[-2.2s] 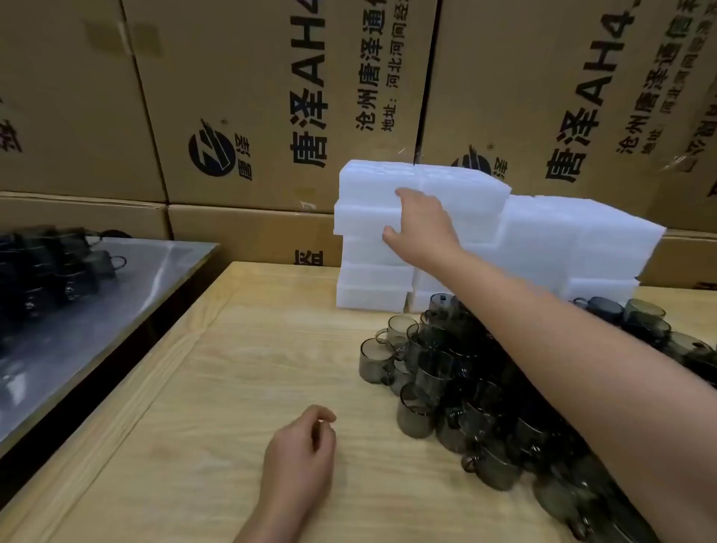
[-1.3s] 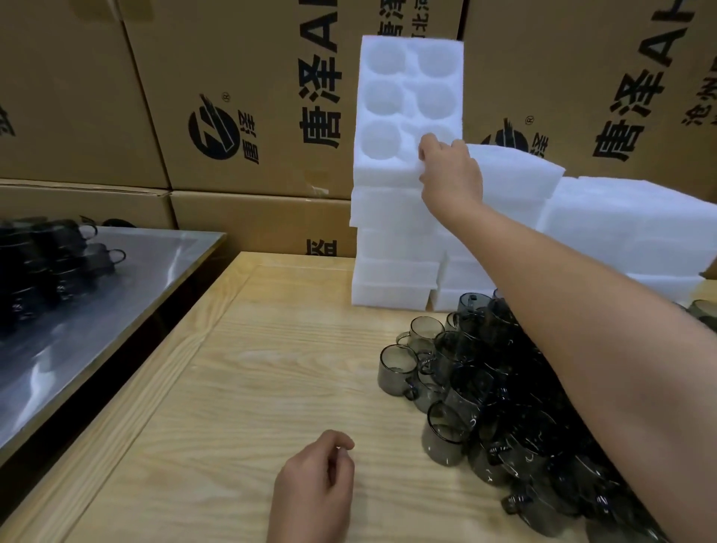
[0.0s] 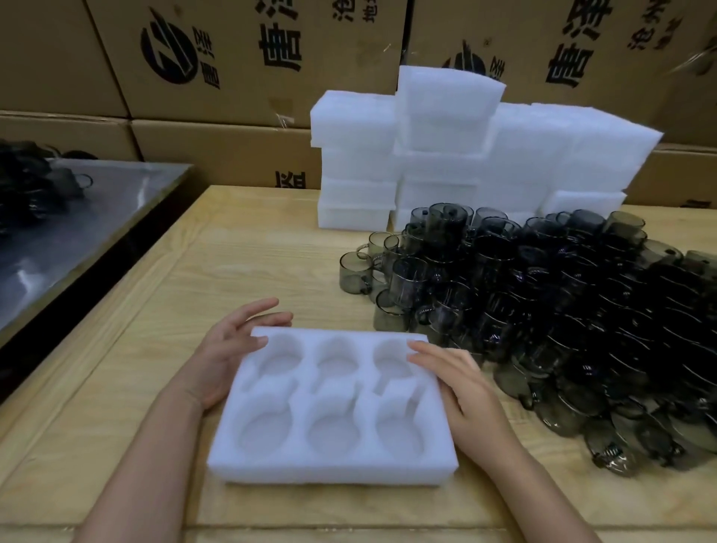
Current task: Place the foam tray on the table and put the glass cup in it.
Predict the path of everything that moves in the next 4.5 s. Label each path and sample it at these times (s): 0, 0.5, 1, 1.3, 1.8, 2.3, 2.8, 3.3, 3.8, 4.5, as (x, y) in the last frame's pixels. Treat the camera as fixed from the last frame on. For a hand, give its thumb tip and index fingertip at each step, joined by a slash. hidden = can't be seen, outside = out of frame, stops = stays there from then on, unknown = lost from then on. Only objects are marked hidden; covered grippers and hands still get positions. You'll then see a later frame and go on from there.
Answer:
white foam tray: (334, 403) (335, 391) (335, 386) (335, 386) (325, 397) (325, 397) (325, 397) (325, 397) (340, 387) (345, 385)
smoky glass cup: hidden hidden (497, 258) (493, 256) (302, 294) (265, 307) (277, 327) (271, 344) (268, 348) (261, 365)
left hand: (263, 344)/(279, 304) (273, 330)/(285, 312) (277, 311)/(285, 294) (279, 310)/(287, 294) (275, 299)/(274, 265) (248, 284)/(289, 288) (273, 304)/(295, 300) (280, 312)/(286, 311) (282, 322)/(283, 300) (279, 312)/(287, 296)
right hand: (437, 376)/(406, 357) (428, 375)/(419, 342) (475, 269)/(500, 242) (475, 267)/(490, 251) (301, 302)/(309, 288) (273, 311)/(289, 255) (278, 321)/(294, 276) (277, 336)/(288, 290) (259, 310)/(277, 279) (425, 282)/(455, 279)

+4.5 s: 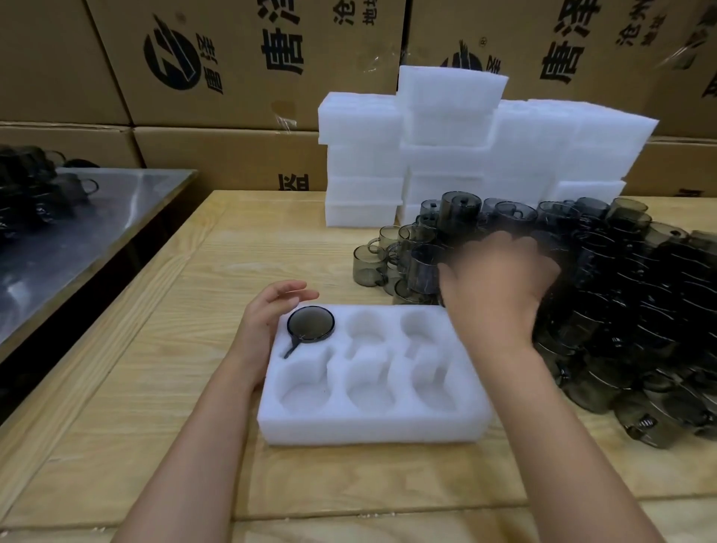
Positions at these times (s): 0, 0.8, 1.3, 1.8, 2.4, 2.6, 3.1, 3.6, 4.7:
smoky glass cup: hidden (360, 310) (363, 313) (368, 321) (371, 321) (371, 325) (375, 325) (372, 325) hidden
smoky glass cup: hidden hidden hidden hidden hidden hidden hidden (512, 306) (428, 313)
left hand: (300, 303)/(307, 287) (351, 275)/(364, 251) (353, 294)/(356, 280) (359, 301)/(365, 290) (354, 298)/(367, 289) (383, 281)/(377, 270) (382, 295)/(373, 268) (368, 314)/(373, 298) (407, 287)/(422, 292)
right hand: (448, 265)/(476, 261) (368, 306)/(368, 311) (353, 308)/(357, 311) (357, 310)/(358, 317) (354, 320)/(352, 324) (361, 305)/(355, 280) (393, 281)/(392, 275) (498, 287)/(503, 294) (415, 309)/(427, 278)

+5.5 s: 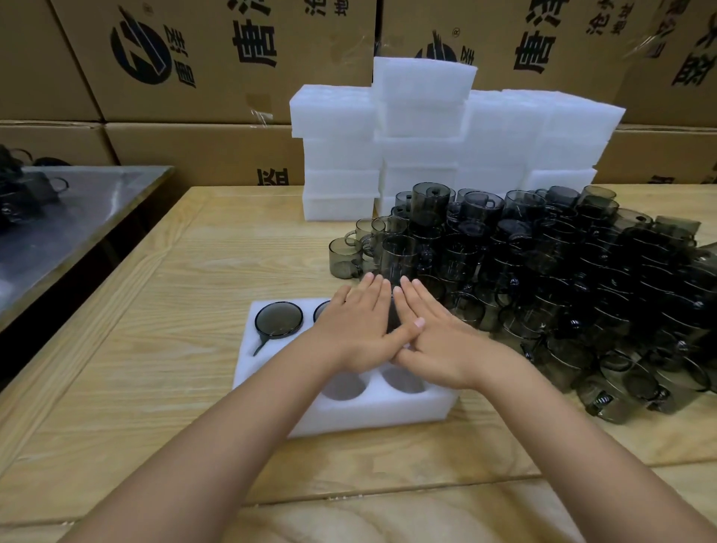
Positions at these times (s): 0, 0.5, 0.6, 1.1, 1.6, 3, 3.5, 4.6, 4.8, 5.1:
smoky glass cup: (397, 256) (397, 256) (397, 256) (397, 256) (397, 262) (269, 370) (266, 386) (272, 374) stops
left hand: (415, 320)/(386, 277) (406, 303)/(379, 268) (392, 284)/(369, 257) (394, 293)/(398, 279) (264, 310)/(271, 289) (266, 304)/(284, 293) (280, 296)/(309, 269) (271, 325)/(270, 287) stops
right hand: (385, 340)/(394, 281) (387, 326)/(387, 280) (373, 313)/(362, 277) (352, 328)/(341, 282) (398, 258)/(403, 248) (255, 395)/(262, 330) (272, 334)/(263, 285) (403, 223)/(399, 205) (390, 221)/(390, 210) (391, 241)/(390, 236)

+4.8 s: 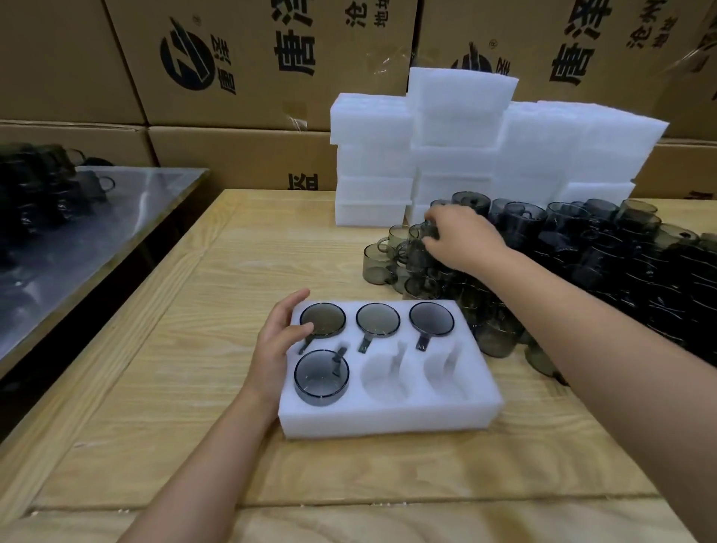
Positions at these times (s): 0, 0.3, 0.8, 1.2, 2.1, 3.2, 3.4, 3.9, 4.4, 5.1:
white foam tray: (387, 365) (387, 365) (406, 367) stops
smoky glass cup: (426, 242) (424, 243) (376, 281) (372, 276) (398, 338) (392, 373) (393, 375) hidden hidden (374, 365)
left hand: (314, 328)/(313, 291) (312, 327)/(310, 292) (367, 294)/(373, 249) (398, 297)/(364, 242) (372, 312)/(386, 288) (369, 357)/(372, 350) (394, 332)/(390, 324) (447, 370)/(451, 325) (433, 365)/(418, 316) (393, 300)/(390, 293)
right hand: (430, 229)/(429, 218) (428, 248)/(427, 244) (391, 296)/(384, 292) (418, 268)/(413, 261) (384, 357)/(383, 314) (373, 403)/(370, 327) (386, 358)/(380, 309) (364, 452)/(335, 342) (346, 399)/(331, 336) (487, 325)/(493, 299)

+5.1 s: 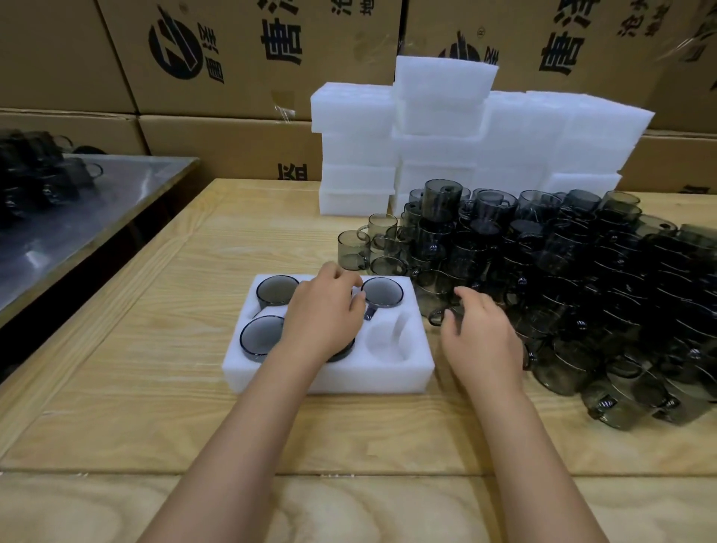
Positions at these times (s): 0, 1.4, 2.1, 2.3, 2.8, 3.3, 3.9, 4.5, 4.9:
smoky glass cup: (460, 315) (397, 292) (402, 313) (400, 319) (394, 319) (392, 326) (393, 335) stops
left hand: (359, 284)/(359, 278) (389, 322)/(377, 263) (393, 346)/(387, 281) (387, 348)/(390, 302) (389, 340)/(399, 286) (393, 347)/(397, 303) (389, 342)/(399, 312) (431, 338)/(436, 287) (432, 339)/(420, 289)
right hand: (451, 310)/(460, 285) (399, 319)/(410, 259) (371, 340)/(400, 282) (386, 337)/(398, 288) (376, 328)/(390, 292) (368, 342)/(386, 303) (389, 323)/(393, 315) (352, 382)/(349, 292) (349, 391)/(345, 297)

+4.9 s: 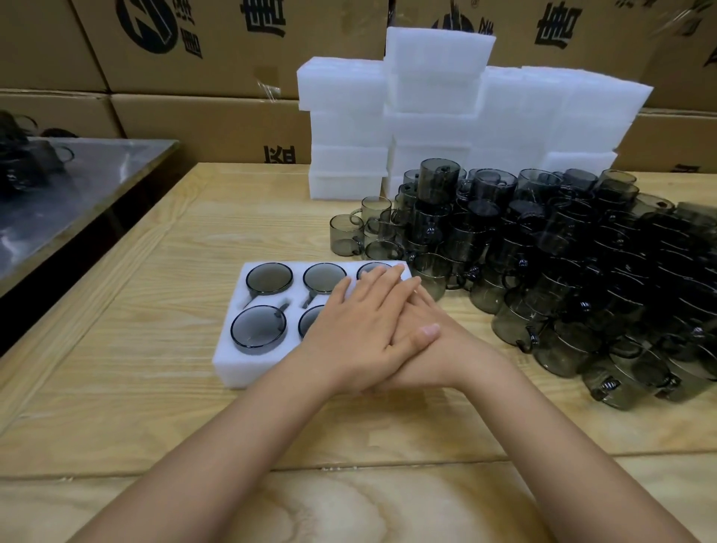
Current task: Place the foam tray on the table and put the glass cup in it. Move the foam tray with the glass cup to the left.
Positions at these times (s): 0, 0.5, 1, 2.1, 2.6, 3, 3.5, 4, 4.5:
white foam tray: (325, 324) (323, 323) (245, 322) (210, 174) (212, 164) (214, 157) stops
smoky glass cup: (269, 279) (269, 279) (202, 275) (184, 154) (190, 145) (194, 139) stops
smoky glass cup: (324, 279) (324, 279) (256, 276) (217, 150) (220, 145) stops
smoky glass cup: (376, 275) (376, 275) (314, 279) (247, 153) (248, 146) stops
smoky glass cup: (259, 328) (259, 328) (172, 325) (174, 167) (178, 158) (181, 151) stops
smoky glass cup: (317, 324) (317, 324) (246, 329) (208, 174) (209, 166) (211, 160) (213, 150) stops
smoky glass cup: (392, 324) (391, 325) (312, 332) (243, 171) (243, 160) (243, 150) stops
white foam tray: (342, 84) (342, 84) (342, 84) (342, 84) (342, 84) (342, 84) (345, 80) (288, 35) (229, 261)
left hand: (435, 325)/(419, 274) (407, 332)/(385, 301) (331, 376)/(322, 291) (225, 197)/(235, 165) unknown
right hand: (348, 381)/(341, 283) (399, 317)/(405, 275) (352, 342)/(347, 305) (298, 318)/(307, 307) unknown

